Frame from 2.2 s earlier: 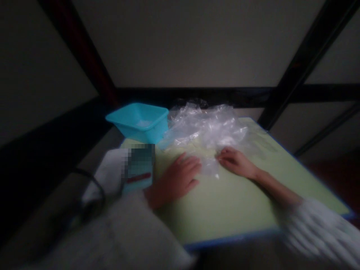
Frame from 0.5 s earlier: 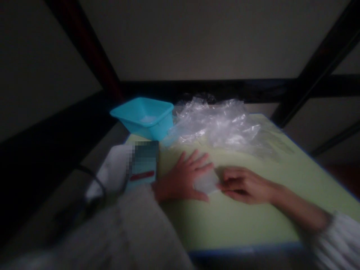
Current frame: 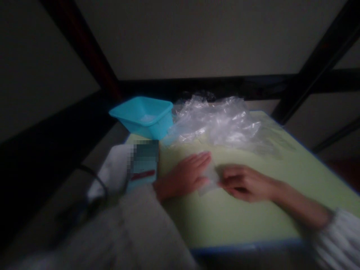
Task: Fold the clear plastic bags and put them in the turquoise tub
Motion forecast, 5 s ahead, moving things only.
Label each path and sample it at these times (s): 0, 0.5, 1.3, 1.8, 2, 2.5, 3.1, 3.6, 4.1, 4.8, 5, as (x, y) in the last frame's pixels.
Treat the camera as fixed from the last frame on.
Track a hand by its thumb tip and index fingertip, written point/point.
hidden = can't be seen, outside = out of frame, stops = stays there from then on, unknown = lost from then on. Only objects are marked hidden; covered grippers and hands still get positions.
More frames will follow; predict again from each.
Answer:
left hand: (207, 181)/(213, 161) (208, 190)/(207, 156) (207, 196)/(208, 162) (207, 195)/(207, 161) (206, 195)/(207, 161) (207, 197)/(207, 162) (209, 201)/(210, 162) (211, 224)/(214, 171) (203, 215)/(208, 178) (204, 197)/(208, 191) (202, 196)/(209, 191)
right hand: (227, 191)/(223, 195) (227, 191)/(219, 193) (228, 188)/(227, 193) (227, 189)/(229, 193) (227, 188)/(228, 192) (225, 188)/(227, 191) (225, 194)/(231, 199) (226, 200)/(224, 200) (227, 198)/(225, 200) (230, 200)/(229, 199) (228, 202)/(229, 198)

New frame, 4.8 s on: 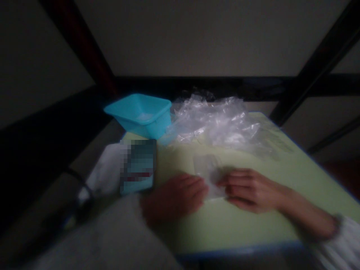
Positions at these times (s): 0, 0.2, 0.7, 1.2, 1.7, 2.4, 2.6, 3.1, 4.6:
folded clear plastic bag: (208, 176) (208, 175) (207, 173) (207, 176) (209, 175) (208, 170) (206, 169) (203, 170) (205, 172)
left hand: (202, 199)/(207, 193) (201, 198)/(208, 193) (200, 193)/(208, 190) (203, 196)/(209, 192) (201, 188)/(204, 188) (198, 174)/(194, 182) (198, 171)/(198, 168) (197, 170)/(198, 161) (205, 193)/(208, 169)
right hand: (229, 203)/(228, 201) (227, 205)/(228, 200) (220, 203)/(221, 197) (225, 194)/(222, 193) (225, 190)/(216, 187) (216, 168)/(220, 164) (217, 163)/(221, 157) (205, 192)/(202, 163) (204, 199)/(203, 164)

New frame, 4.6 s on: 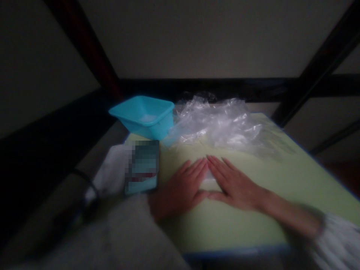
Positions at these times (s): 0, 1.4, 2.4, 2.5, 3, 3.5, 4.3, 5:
folded clear plastic bag: (208, 173) (207, 171) (206, 178) (205, 179) (203, 166) (207, 170) stops
left hand: (207, 193)/(211, 170) (208, 208)/(214, 177) (198, 177)/(204, 175) (198, 179)/(205, 175) (200, 179)/(201, 157) (195, 168)/(194, 152) (197, 176)/(203, 165) (200, 178)/(202, 157)
right hand: (207, 199)/(206, 165) (211, 198)/(208, 165) (214, 182)/(207, 177) (215, 188)/(211, 184) (214, 166)/(211, 168) (209, 163)/(213, 150) (210, 167)/(205, 160) (211, 170)/(207, 153)

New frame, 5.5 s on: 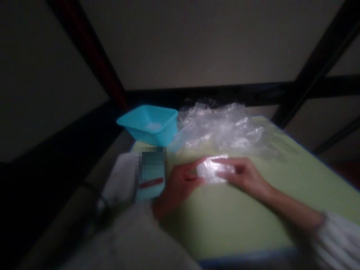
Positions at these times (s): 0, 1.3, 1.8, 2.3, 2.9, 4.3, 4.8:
folded clear plastic bag: (215, 170) (212, 168) (214, 182) (213, 182) (212, 179) (215, 171) (216, 171)
left hand: (207, 181)/(204, 159) (209, 183)/(196, 148) (208, 181)/(202, 163) (207, 181)/(203, 165) (204, 178)/(199, 161) (168, 147)/(167, 130) (162, 139)/(163, 133)
right hand: (217, 176)/(211, 162) (218, 171)/(216, 147) (220, 182)/(214, 148) (218, 165)/(223, 169) (218, 170)/(222, 165) (216, 176)/(212, 165) (221, 174)/(217, 161)

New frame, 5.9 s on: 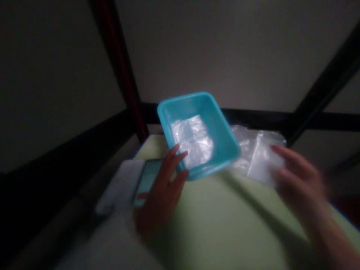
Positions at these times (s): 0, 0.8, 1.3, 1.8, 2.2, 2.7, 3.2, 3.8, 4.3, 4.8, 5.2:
folded clear plastic bag: (265, 159) (220, 169) (218, 167) (215, 168) (215, 168) (214, 168) (215, 169) (182, 138) (165, 137) stops
turquoise plastic tub: (196, 136) (226, 167) (226, 169) (226, 167) (226, 168) (228, 169) (229, 169) (182, 131) (162, 134) stops
left hand: (182, 172)/(188, 159) (198, 198)/(209, 181) (198, 199)/(209, 180) (200, 198)/(211, 181) (201, 199)/(208, 182) (202, 201)/(210, 182) (202, 201)/(211, 182) (175, 161)/(179, 161) (166, 146)/(167, 146) (167, 142)/(166, 139) (169, 145)/(168, 140)
right hand: (271, 166)/(272, 150) (238, 171)/(216, 154) (236, 166)/(225, 153) (231, 176)/(220, 164) (227, 178)/(216, 177) (225, 179)/(217, 178) (229, 176)/(215, 174) (243, 166)/(239, 166) (242, 178)/(235, 180) (238, 178)/(235, 182) (237, 178)/(235, 183)

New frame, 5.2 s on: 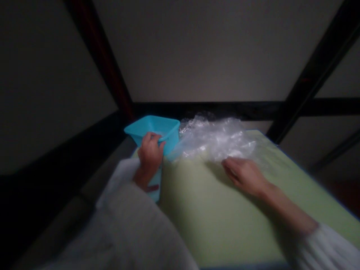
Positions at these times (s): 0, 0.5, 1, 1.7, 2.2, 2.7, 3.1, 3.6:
crumpled clear plastic bag: hidden (238, 149) (238, 151) (220, 182) (216, 173) (225, 188) (226, 194) (231, 193)
left hand: (163, 142)/(162, 138) (212, 185)/(217, 181) (211, 211)/(219, 210) (198, 177)/(196, 177) (200, 176)/(195, 164) (204, 178)/(201, 176) (204, 182)/(202, 168) (202, 174)/(197, 162)
right hand: (229, 168)/(227, 173) (226, 163)/(225, 157) (232, 157)/(232, 147) (224, 177)/(222, 174) (224, 172)/(227, 178) (236, 168)/(237, 172) (243, 184)/(236, 179) unknown

